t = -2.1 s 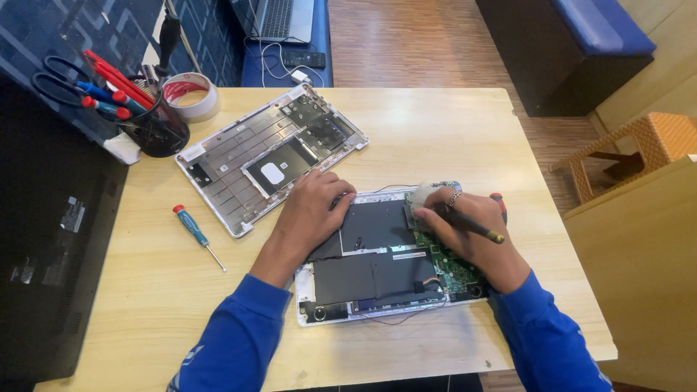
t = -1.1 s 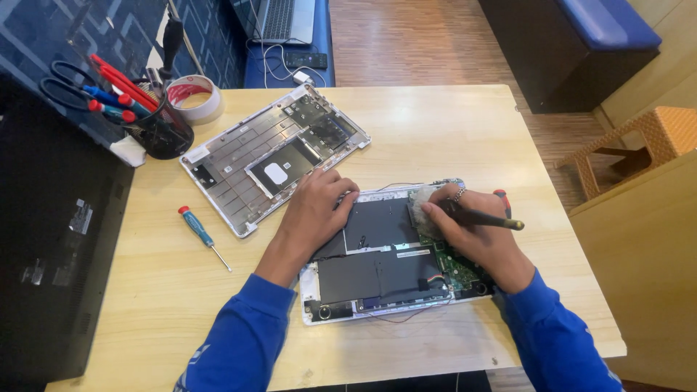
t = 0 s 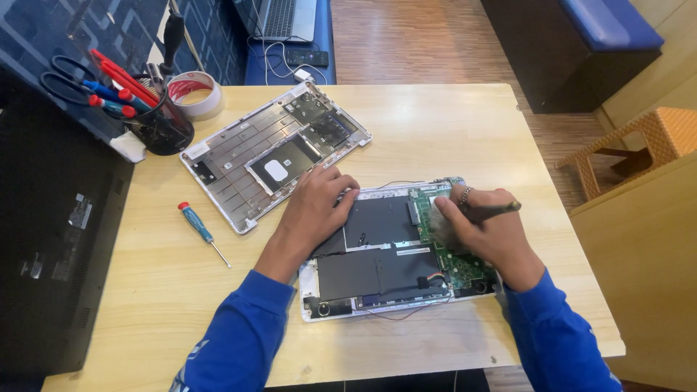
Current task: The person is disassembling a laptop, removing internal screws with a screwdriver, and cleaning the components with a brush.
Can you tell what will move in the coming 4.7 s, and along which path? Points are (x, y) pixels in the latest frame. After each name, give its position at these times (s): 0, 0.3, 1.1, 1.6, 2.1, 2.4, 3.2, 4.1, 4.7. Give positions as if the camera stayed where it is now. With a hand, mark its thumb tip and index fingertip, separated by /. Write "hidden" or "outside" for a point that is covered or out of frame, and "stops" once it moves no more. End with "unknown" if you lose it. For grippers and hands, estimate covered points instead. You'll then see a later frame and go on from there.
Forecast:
black-handled cleaning brush with fluffy bristles: (469, 216) (475, 212) (441, 219) (366, 225) (392, 188) (369, 227) (346, 289) (345, 213) (293, 208)
left hand: (356, 193)/(356, 190) (355, 192)/(357, 190) (356, 191)/(357, 190) (330, 192)/(331, 193) (344, 183)/(339, 187) (342, 175)/(341, 181) (355, 188)/(342, 192) (301, 201)/(304, 192) (292, 219)/(307, 196)
right hand: (442, 199)/(457, 219) (441, 194)/(452, 219) (413, 222)/(414, 230) (379, 229)/(361, 207) (392, 202)/(405, 193) (352, 244)/(341, 220) (335, 285)/(329, 284) (329, 217)/(329, 211) (294, 214)/(305, 222)

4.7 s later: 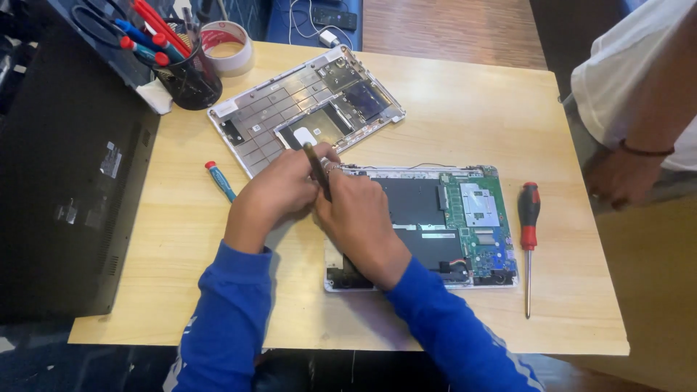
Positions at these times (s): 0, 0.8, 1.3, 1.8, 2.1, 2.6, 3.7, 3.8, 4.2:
black-handled cleaning brush with fluffy bristles: (323, 181) (296, 174) (297, 171) (298, 195) (305, 197) (307, 240) (393, 220) (394, 200) (403, 190)
left hand: (321, 192)/(337, 171) (318, 173)/(328, 182) (324, 180)/(339, 182) (323, 172)/(341, 172) (328, 177)/(344, 173) (323, 171)/(339, 165) (374, 176)/(379, 165) (374, 176)/(380, 166) (368, 168)/(380, 162)
right hand: (324, 187)/(334, 196) (328, 184)/(324, 166) (327, 188)/(324, 176) (328, 216)/(326, 198) (327, 212)/(326, 204) (323, 238)/(323, 233) (399, 228)/(385, 210) (405, 212)/(400, 201) (394, 203)/(398, 191)

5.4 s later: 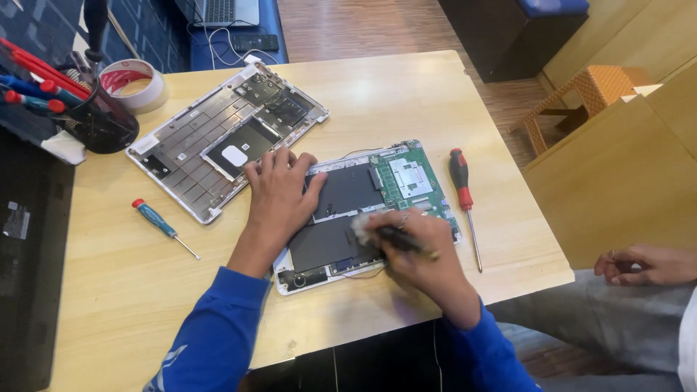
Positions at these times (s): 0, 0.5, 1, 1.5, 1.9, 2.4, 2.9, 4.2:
black-handled cleaning brush with fluffy bristles: (392, 235) (428, 193) (386, 193) (337, 182) (341, 168) (433, 187) (342, 253) (466, 223)
left hand: (321, 175)/(312, 165) (319, 175)/(316, 165) (316, 173)/(314, 164) (317, 170)/(317, 164) (299, 171)/(313, 157) (295, 173)/(310, 163) (297, 171)/(309, 163) (321, 172)/(309, 166)
right hand: (382, 240)/(366, 229) (421, 204)/(430, 203) (392, 199)/(370, 184) (350, 178)/(336, 173) (346, 180)/(350, 172) (391, 189)/(398, 175) (331, 260)/(318, 249) (428, 224)/(430, 210)

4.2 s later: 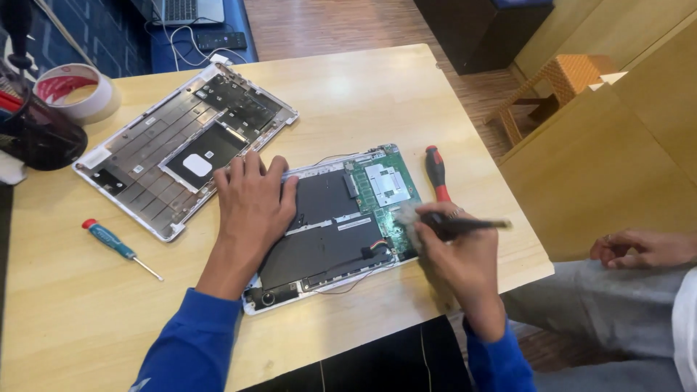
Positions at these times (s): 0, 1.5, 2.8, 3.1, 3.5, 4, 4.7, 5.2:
black-handled cleaning brush with fluffy bristles: (444, 224) (353, 174) (304, 142) (376, 141) (307, 172) (301, 168) (307, 150) (333, 142)
left hand: (293, 178)/(280, 172) (244, 173)/(250, 169) (246, 174)/(257, 145) (283, 175)/(279, 168) (281, 188)/(282, 176) (272, 188)/(278, 171) (268, 190)/(277, 169) (264, 186)/(275, 171)
right hand: (407, 227)/(408, 212) (340, 174)/(321, 164) (292, 164)/(288, 149) (360, 163)/(359, 150) (296, 187)/(298, 179) (291, 184)/(287, 176) (299, 169)/(295, 160) (321, 164)/(320, 150)

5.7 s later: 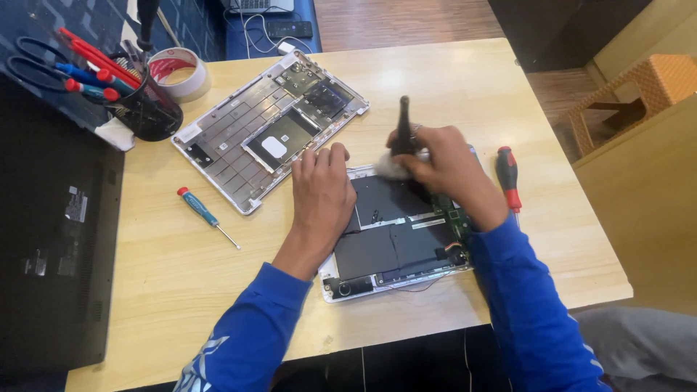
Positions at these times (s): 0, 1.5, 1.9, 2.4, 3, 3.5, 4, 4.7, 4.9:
black-handled cleaning brush with fluffy bristles: (402, 142) (460, 145) (486, 154) (489, 185) (494, 203) (462, 208) (325, 239) (399, 249) (489, 278)
left hand: (333, 174)/(343, 162) (346, 174)/(351, 169) (345, 174)/(352, 170) (345, 174)/(351, 170) (345, 172)/(350, 170) (345, 165)/(349, 161) (339, 165)/(329, 169) (340, 164)/(329, 172) (342, 160)/(330, 164)
right hand: (395, 158)/(394, 148) (448, 156)/(459, 143) (470, 163)/(480, 156) (467, 193)/(472, 189) (471, 207)/(479, 206) (418, 196)/(423, 188) (309, 243)/(308, 223) (367, 257)/(366, 249) (452, 264)/(453, 246)

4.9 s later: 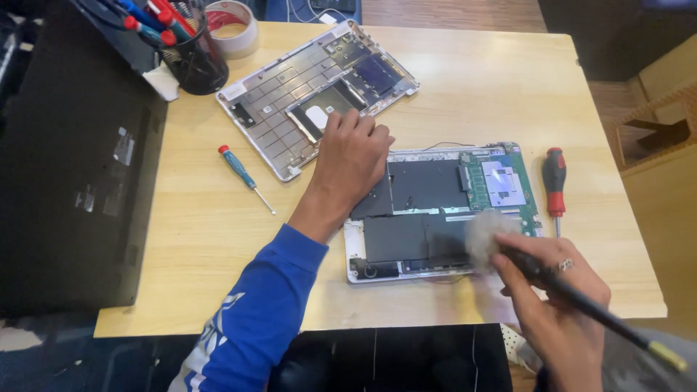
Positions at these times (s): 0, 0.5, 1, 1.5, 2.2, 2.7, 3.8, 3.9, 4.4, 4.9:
black-handled cleaning brush with fluffy bristles: (541, 274) (526, 283) (527, 186) (509, 135) (464, 175) (527, 160) (465, 165) stops
left hand: (389, 138)/(376, 142) (409, 162)/(394, 155) (422, 172)/(414, 157) (419, 173)/(415, 157) (415, 169)/(417, 156) (419, 168)/(416, 164) (480, 247)/(463, 258) (479, 250)/(462, 256) (476, 256)/(462, 261) (479, 259)/(461, 265)
right hand: (498, 256)/(502, 239) (484, 273)/(488, 255) (505, 201)/(527, 205) (500, 151)/(504, 148) (454, 179)/(450, 167) (518, 159)/(516, 154) (481, 196)/(497, 150) (501, 231)/(505, 197) (500, 263)/(503, 229) (498, 262)/(502, 233)

